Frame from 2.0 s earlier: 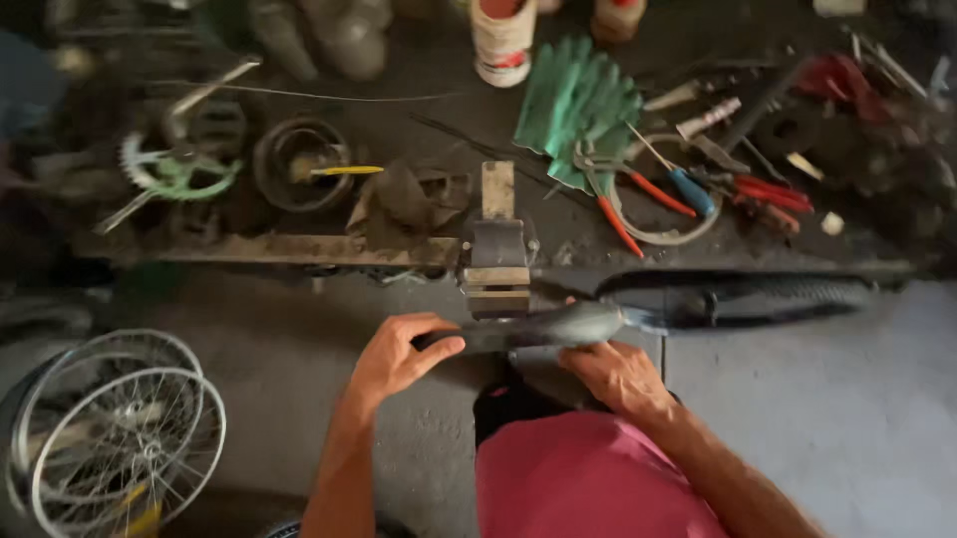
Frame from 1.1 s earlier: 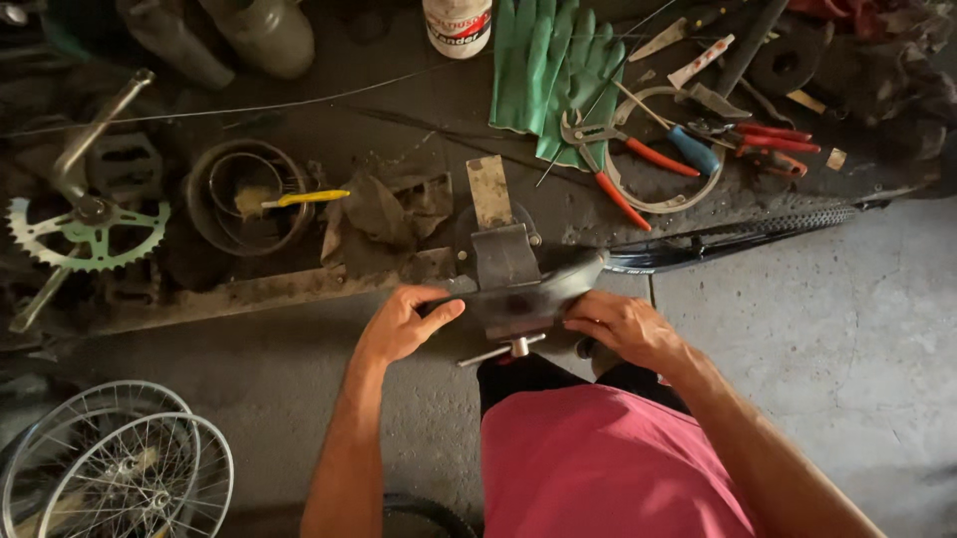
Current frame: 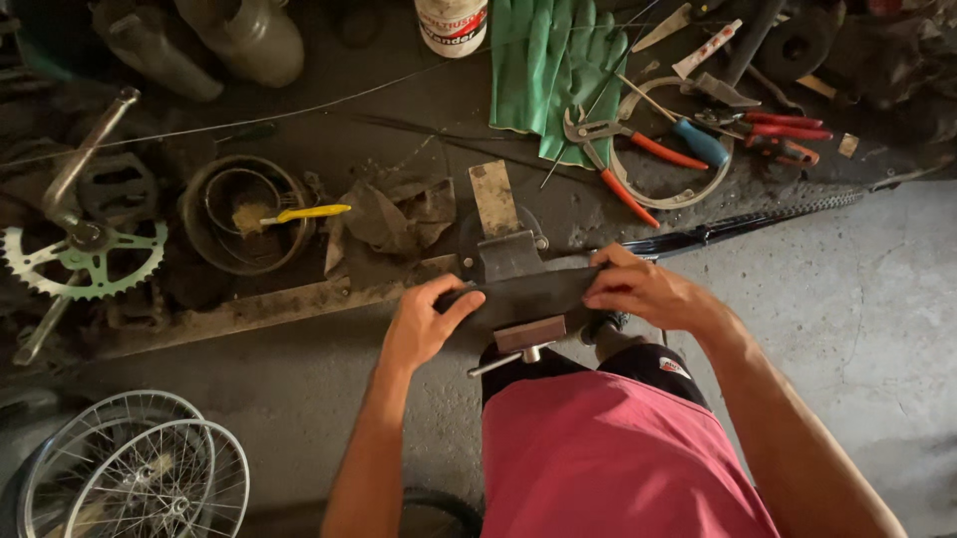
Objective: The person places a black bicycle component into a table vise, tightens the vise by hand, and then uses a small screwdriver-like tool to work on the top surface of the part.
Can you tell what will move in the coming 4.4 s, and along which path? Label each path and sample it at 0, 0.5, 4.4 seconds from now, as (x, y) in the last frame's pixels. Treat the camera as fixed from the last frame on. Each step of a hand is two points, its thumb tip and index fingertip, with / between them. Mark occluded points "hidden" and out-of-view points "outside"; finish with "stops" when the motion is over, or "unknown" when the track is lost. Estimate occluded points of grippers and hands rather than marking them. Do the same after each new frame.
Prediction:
black rubber inner tube: (526, 296) (522, 294) (552, 284)
small orange-edged tire patch: (848, 145) (848, 145) (853, 172)
left hand: (479, 295)/(468, 310) (476, 289)/(473, 302) (589, 402)/(583, 405)
right hand: (592, 304)/(593, 301) (574, 301)/(578, 299) (867, 178)/(869, 173)

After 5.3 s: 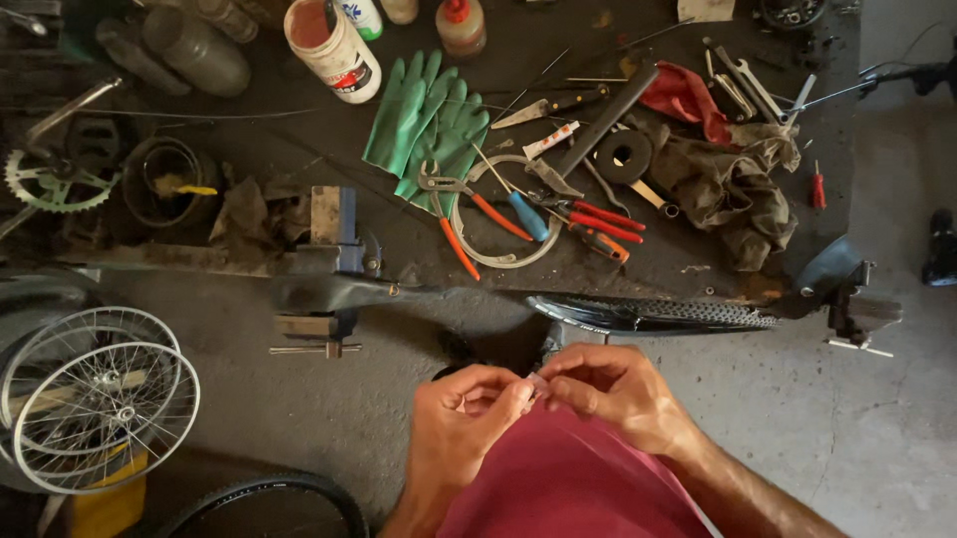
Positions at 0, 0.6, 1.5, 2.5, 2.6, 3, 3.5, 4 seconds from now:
small orange-edged tire patch: (535, 389) (518, 361) (524, 365) (513, 364) (513, 364) (509, 361) stops
left hand: (527, 389)/(529, 390) (504, 374)/(493, 340) (529, 376)/(521, 360) (502, 366)/(504, 367) (501, 366)/(504, 368) (496, 364)/(498, 368) stops
right hand: (553, 386)/(541, 384) (535, 363)/(533, 365) (543, 366)/(536, 362) (523, 369)/(522, 365) (522, 370)/(522, 366) (517, 365)/(514, 365) stops

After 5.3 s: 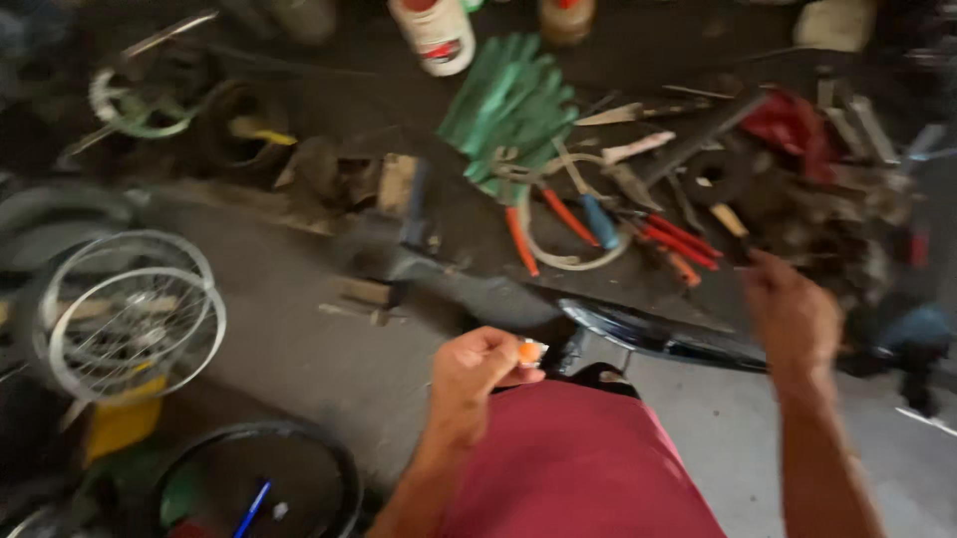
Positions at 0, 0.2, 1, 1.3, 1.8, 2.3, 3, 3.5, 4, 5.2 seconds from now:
black rubber inner tube: (381, 257) (381, 257) (381, 257) (381, 257) (381, 257) (381, 257) (381, 257) (381, 257) (381, 257) (339, 237)
small orange-edged tire patch: (529, 353) (508, 358) (321, 298) (294, 302) (288, 304) (299, 309) (338, 281) (357, 267) (345, 274) (373, 268)
left hand: (515, 343)/(525, 354) (493, 353)/(500, 363) (261, 289)/(273, 292) (238, 285)/(247, 292) (235, 282)/(233, 297) (263, 286)/(279, 275) (323, 274)/(317, 274) (340, 262)/(333, 262) (331, 273)/(325, 277) (325, 244)/(328, 228)
right hand: (750, 276)/(757, 254) (748, 266)/(767, 266) (359, 342)/(370, 332) (317, 336)/(334, 331) (321, 332)/(329, 335) (299, 315)/(307, 312) (350, 291)/(352, 293) (372, 281)/(374, 281) (361, 284)/(355, 282) (379, 267)/(385, 268)

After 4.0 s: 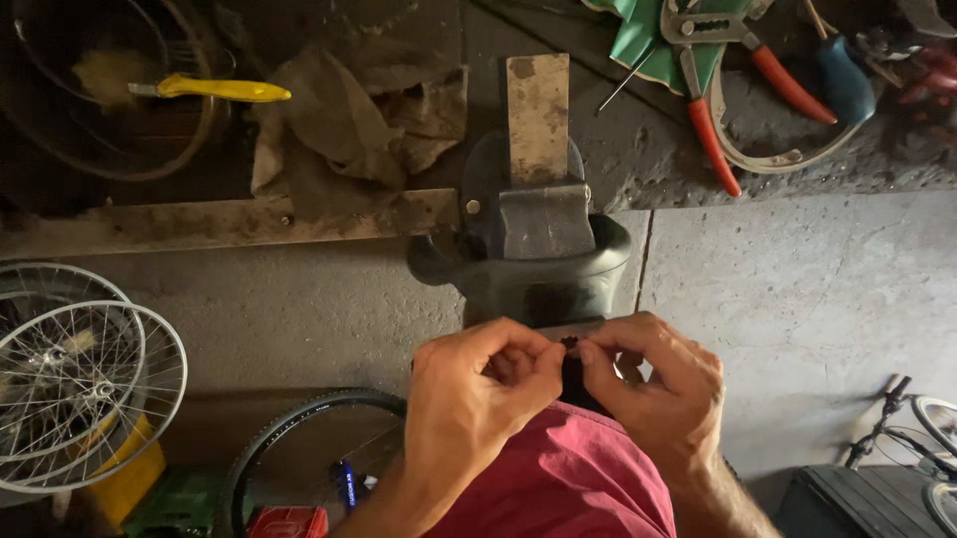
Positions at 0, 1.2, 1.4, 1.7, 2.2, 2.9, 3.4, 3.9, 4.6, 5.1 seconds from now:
small orange-edged tire patch: (570, 344) (574, 299) (574, 300) (573, 316) (582, 298) (566, 297) (571, 295) (584, 297) (567, 293) (566, 292)
left hand: (564, 359)/(553, 370) (506, 304)/(492, 269) (517, 310)/(509, 295) (543, 323)/(526, 324) (553, 326)/(533, 268) stops
right hand: (591, 342)/(590, 348) (594, 297)/(597, 292) (593, 299)/(596, 291) (596, 315)/(598, 307) (605, 293)/(606, 289) (586, 293)/(589, 289) (587, 296)/(592, 285) (598, 290)/(601, 285) (586, 288)/(588, 285) (586, 288)/(588, 286)

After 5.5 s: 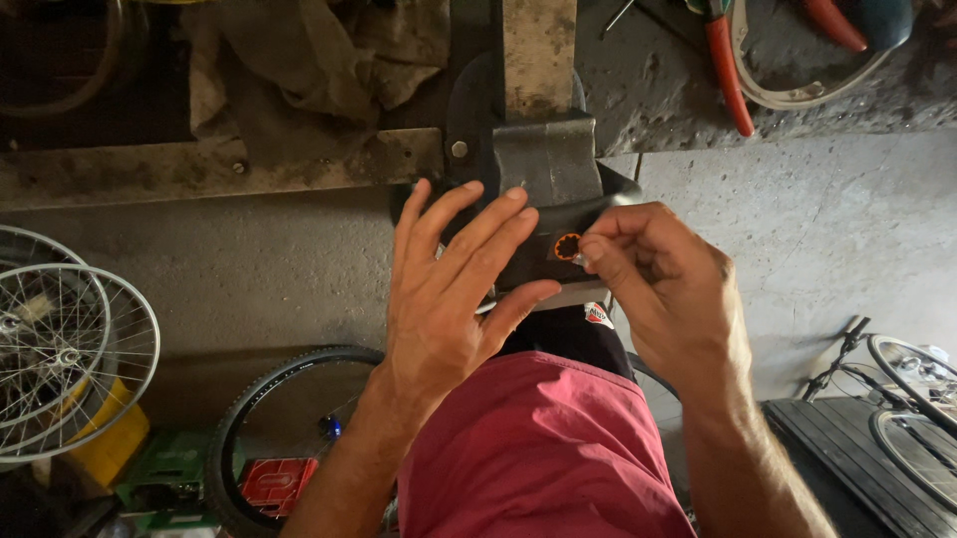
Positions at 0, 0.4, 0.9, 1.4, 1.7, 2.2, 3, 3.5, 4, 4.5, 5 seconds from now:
black rubber inner tube: (546, 239) (546, 240) (545, 244) (544, 254) (541, 247) (541, 243) (562, 182) (561, 180) (505, 193) (519, 187) (541, 187)
left hand: (557, 282)/(532, 216) (558, 284)/(533, 216) (557, 281)/(534, 219) (562, 288)/(531, 215) (560, 287)/(532, 215) (550, 289)/(503, 195) (587, 284)/(584, 201) (551, 247)/(542, 185) (523, 263)/(500, 200) (545, 301)/(514, 194) (557, 298)/(543, 194)
right hand: (587, 244)/(593, 239) (587, 244)/(590, 240) (580, 241)/(586, 244) (563, 228)/(601, 231) (556, 243)/(596, 227) (571, 231)/(605, 202) (602, 152)/(616, 165) (928, 68)/(921, 43) outside outside outside

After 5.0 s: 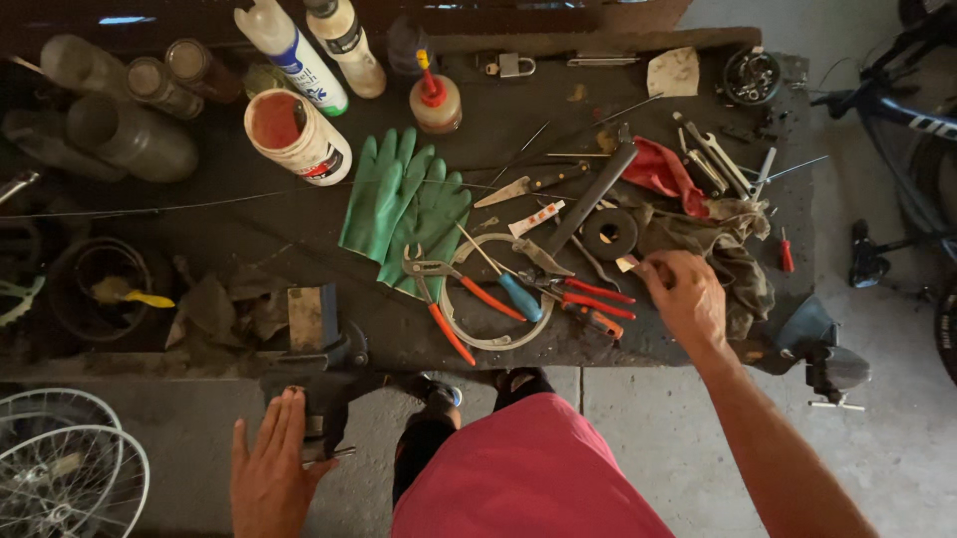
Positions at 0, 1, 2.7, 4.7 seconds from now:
black rubber inner tube: (314, 389) (318, 380) hidden (136, 442)
crumpled olive-brown rag: (718, 254) (766, 230) hidden (319, 403)
left hand: (334, 467)/(299, 392) (337, 469)/(301, 386) outside unknown
right hand: (645, 267)/(649, 264) (802, 209)/(794, 218) unknown

